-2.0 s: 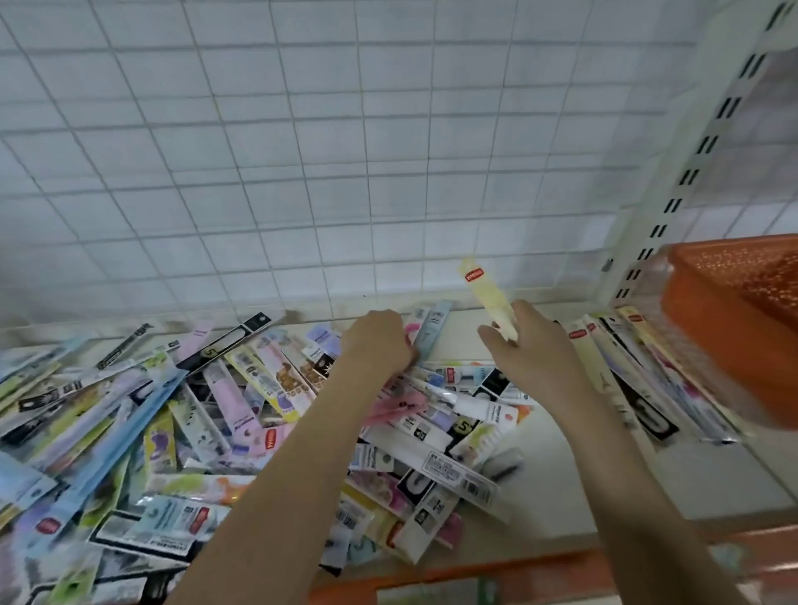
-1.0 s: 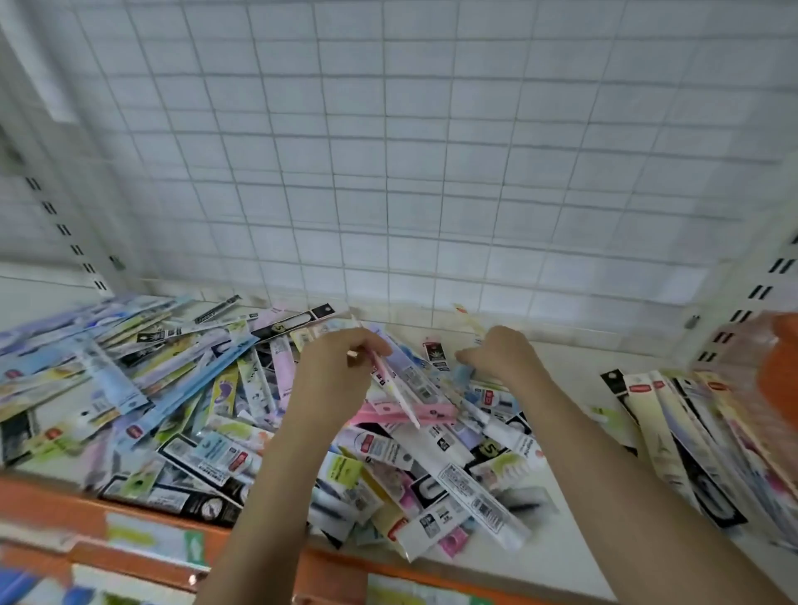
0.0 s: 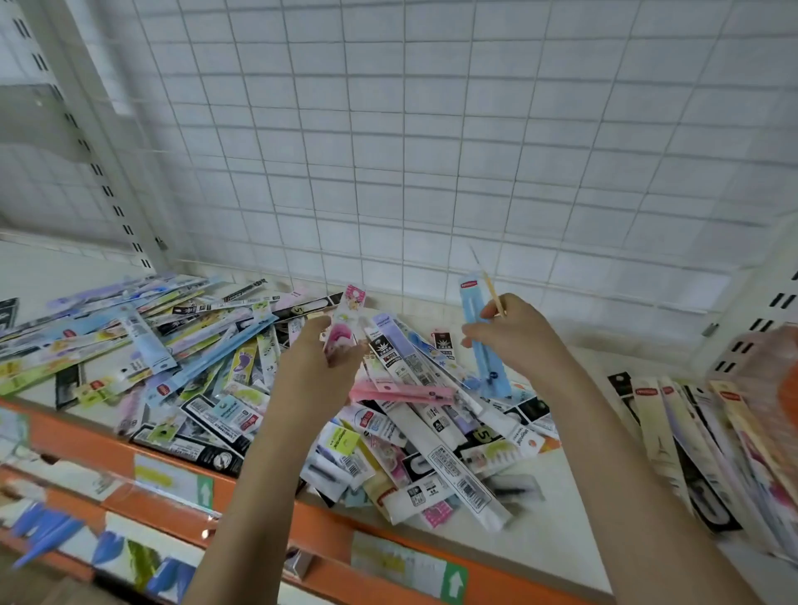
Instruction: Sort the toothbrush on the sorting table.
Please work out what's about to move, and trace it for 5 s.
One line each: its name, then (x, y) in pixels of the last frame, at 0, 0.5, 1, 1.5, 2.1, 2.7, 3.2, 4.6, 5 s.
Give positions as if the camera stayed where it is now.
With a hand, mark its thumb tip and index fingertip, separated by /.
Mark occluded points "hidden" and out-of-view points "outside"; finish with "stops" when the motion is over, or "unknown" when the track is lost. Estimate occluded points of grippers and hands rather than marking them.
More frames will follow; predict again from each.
bunch of yellow, blue and purple packets: (486, 318) (455, 317) (449, 315) (415, 347) (411, 331) (439, 308) (392, 314) (476, 313) (476, 315)
bunch of mostly pink packets: (342, 331) (338, 361) (347, 346) (303, 310) (294, 318) (326, 314) (291, 306) (358, 324) (343, 287)
left hand: (353, 342)/(338, 316) (348, 376)/(341, 375) (367, 352)/(342, 372) (313, 334)/(299, 335) (291, 338)/(302, 340) (331, 337)/(315, 349) (285, 325)/(278, 343) (358, 352)/(341, 351) (360, 319)/(356, 319)
right hand: (464, 325)/(479, 317) (457, 333)/(456, 345) (439, 334)/(453, 347) (397, 379)/(418, 377) (398, 335)/(424, 354) (444, 323)/(456, 341) (384, 342)/(412, 348) (466, 333)/(486, 346) (466, 337)/(490, 350)

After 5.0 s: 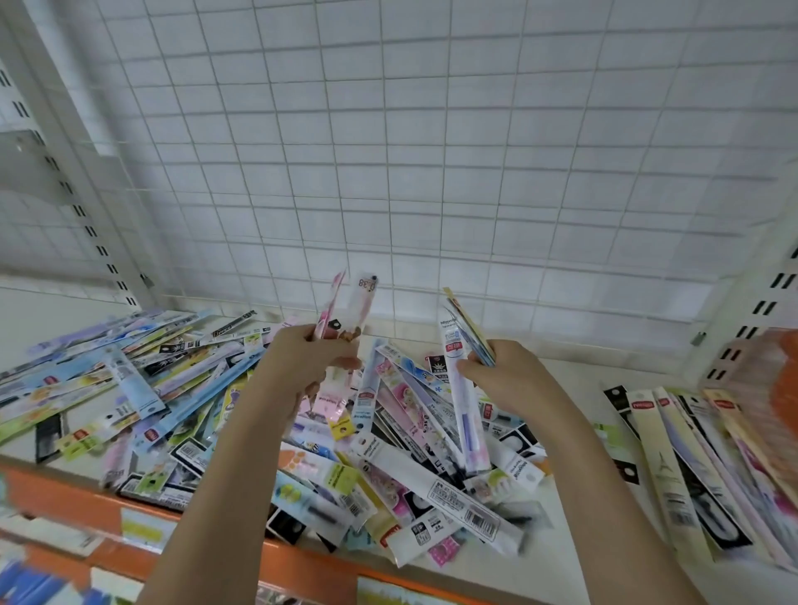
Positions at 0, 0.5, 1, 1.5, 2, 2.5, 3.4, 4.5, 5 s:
bunch of yellow, blue and purple packets: (469, 339) (461, 343) (479, 343) (479, 345) (409, 364) (423, 339) (444, 325) (460, 312) (522, 342)
bunch of mostly pink packets: (334, 318) (317, 340) (407, 374) (419, 386) (283, 337) (296, 325) (327, 336) (298, 294) (331, 343)
left hand: (353, 350)/(349, 349) (358, 362)/(325, 378) (403, 396)/(393, 415) (430, 422)/(404, 435) (294, 338)/(299, 370) (300, 344)/(313, 352) (308, 376)/(298, 382) (321, 313)/(329, 340) (333, 381)/(345, 395)
right hand: (461, 361)/(485, 374) (454, 359)/(462, 377) (471, 364)/(491, 384) (472, 360)/(492, 383) (396, 382)/(424, 391) (432, 365)/(445, 374) (448, 349)/(459, 364) (461, 337)/(468, 345) (496, 344)/(484, 360)

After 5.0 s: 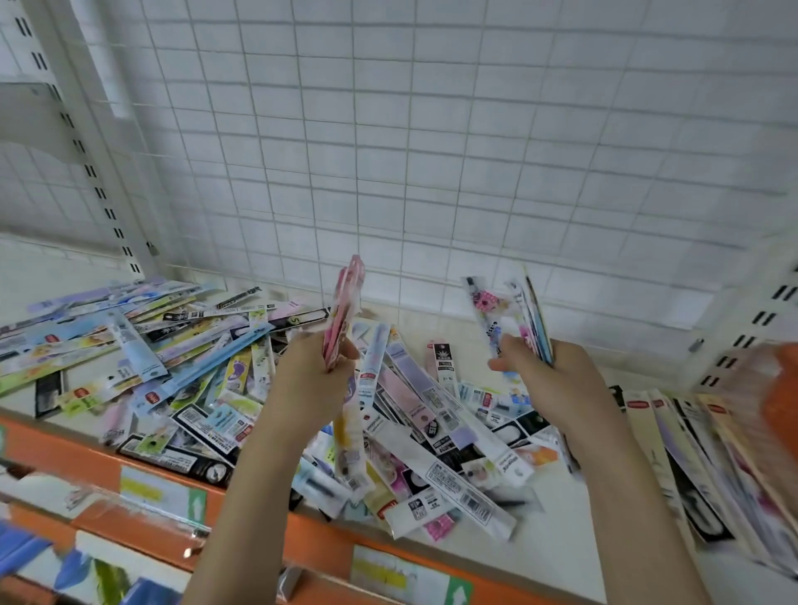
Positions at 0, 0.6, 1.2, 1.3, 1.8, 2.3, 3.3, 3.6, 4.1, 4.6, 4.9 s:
bunch of yellow, blue and purple packets: (530, 331) (489, 377) (419, 415) (422, 420) (520, 400) (566, 421) (494, 388) (423, 373) (423, 360) (520, 357) (510, 370)
bunch of mostly pink packets: (342, 318) (340, 334) (256, 356) (264, 355) (327, 342) (389, 335) (274, 294) (267, 293) (257, 303) (395, 322) (401, 342)
long white barcode packet: (439, 475) (439, 475) (400, 449) (406, 450) hidden hidden hidden hidden hidden hidden hidden
left hand: (340, 356)/(352, 369) (340, 354)/(360, 342) (297, 376)/(274, 411) (306, 386)/(271, 413) (336, 368)/(326, 384) (386, 360)/(364, 361) (311, 326)/(285, 338) (309, 332)/(289, 311) (275, 323)/(284, 336) (395, 352)/(368, 362) (412, 368)/(369, 377)
right hand: (504, 331)/(490, 347) (478, 404)/(488, 388) (393, 473)/(429, 441) (407, 476)/(441, 454) (509, 415)/(531, 436) (538, 443)/(586, 465) (475, 407)/(506, 429) (411, 405)/(451, 404) (425, 379)/(450, 387) (501, 373)/(530, 393) (503, 397)/(525, 415)

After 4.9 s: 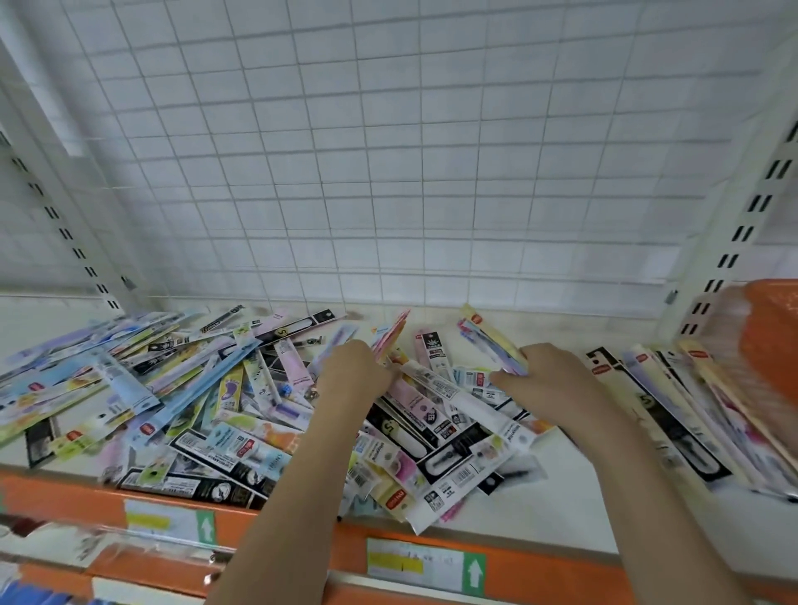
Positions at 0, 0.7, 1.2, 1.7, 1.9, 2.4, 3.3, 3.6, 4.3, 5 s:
bunch of yellow, blue and purple packets: (496, 347) (455, 370) (501, 324) (567, 357) (607, 377) (611, 381) (462, 335) (432, 334) (466, 310) (530, 347)
bunch of mostly pink packets: (389, 337) (363, 318) (346, 309) (400, 329) (468, 353) (475, 369) (325, 337) (323, 339) (314, 340) (400, 330)
long black packet: (459, 449) (459, 449) (459, 449) (459, 449) (459, 449) (470, 417) hidden hidden hidden hidden
left hand: (403, 360)/(363, 376) (362, 368)/(361, 363) (367, 345)/(368, 360) (411, 363)/(404, 341) (461, 386)/(446, 394) (462, 403)/(447, 413) (343, 360)/(329, 370) (339, 370)/(324, 383) (325, 367)/(305, 395) (407, 357)/(385, 380)
right hand: (493, 374)/(517, 388) (474, 406)/(485, 404) (488, 354)/(498, 370) (556, 390)/(568, 373) (598, 389)/(599, 389) (591, 406)/(624, 425) (463, 367)/(483, 369) (432, 375)/(456, 368) (454, 343)/(456, 357) (526, 387)/(564, 384)

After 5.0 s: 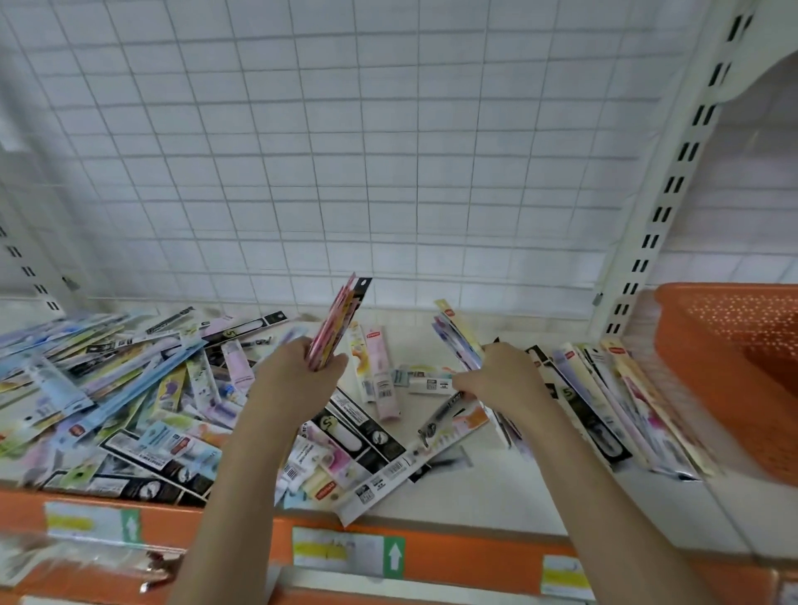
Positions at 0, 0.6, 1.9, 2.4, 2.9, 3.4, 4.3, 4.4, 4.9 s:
bunch of yellow, blue and purple packets: (461, 343) (468, 337) (494, 333) (522, 328) (558, 336) (611, 342) (427, 352) (424, 354) (458, 316)
bunch of mostly pink packets: (334, 327) (346, 321) (352, 302) (365, 303) (395, 308) (487, 355) (320, 313) (315, 316) (336, 314)
left hand: (342, 353)/(316, 374) (354, 347)/(335, 361) (363, 333)/(360, 343) (369, 344)/(367, 342) (396, 338)/(386, 342) (474, 394)/(462, 386) (332, 345)/(291, 354) (325, 347)/(291, 356) (344, 357)/(317, 358)
right hand: (459, 382)/(489, 378) (463, 378)/(490, 363) (479, 349)/(489, 364) (507, 360)/(530, 352) (533, 347)/(531, 348) (584, 371)/(606, 382) (445, 383)/(457, 374) (446, 380)/(456, 374) (467, 338)/(482, 340)

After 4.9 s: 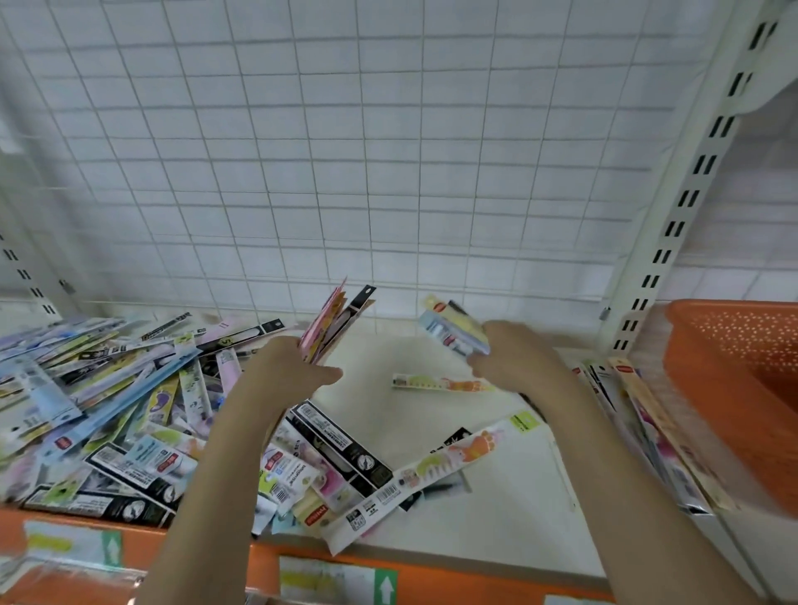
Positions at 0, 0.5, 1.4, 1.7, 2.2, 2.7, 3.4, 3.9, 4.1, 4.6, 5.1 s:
bunch of yellow, blue and purple packets: (459, 331) (614, 325) (494, 272) (486, 298) (528, 289) (593, 284) (643, 368) (658, 426) (663, 430) (628, 460) (628, 460)
bunch of mostly pink packets: (332, 327) (488, 355) (332, 278) (352, 302) (375, 298) (406, 307) (538, 362) (559, 406) (573, 426) (535, 421) (535, 421)
left hand: (339, 372)/(312, 373) (461, 381)/(449, 382) (365, 307)/(354, 305) (377, 342)/(369, 334) (392, 337)/(385, 331) (431, 340)/(414, 321) (560, 382)/(550, 385) (577, 398)/(557, 407) (600, 386)/(558, 414) (474, 390)/(469, 407) (314, 407)/(321, 405)
right hand: (468, 354)/(483, 356) (579, 358)/(594, 362) (459, 290)/(484, 285) (458, 332)/(481, 321) (511, 321)/(525, 317) (543, 326)/(562, 331) (595, 394)/(617, 374) (623, 376)/(637, 397) (640, 372)/(641, 397) (569, 372)/(571, 398) (422, 436)/(428, 440)

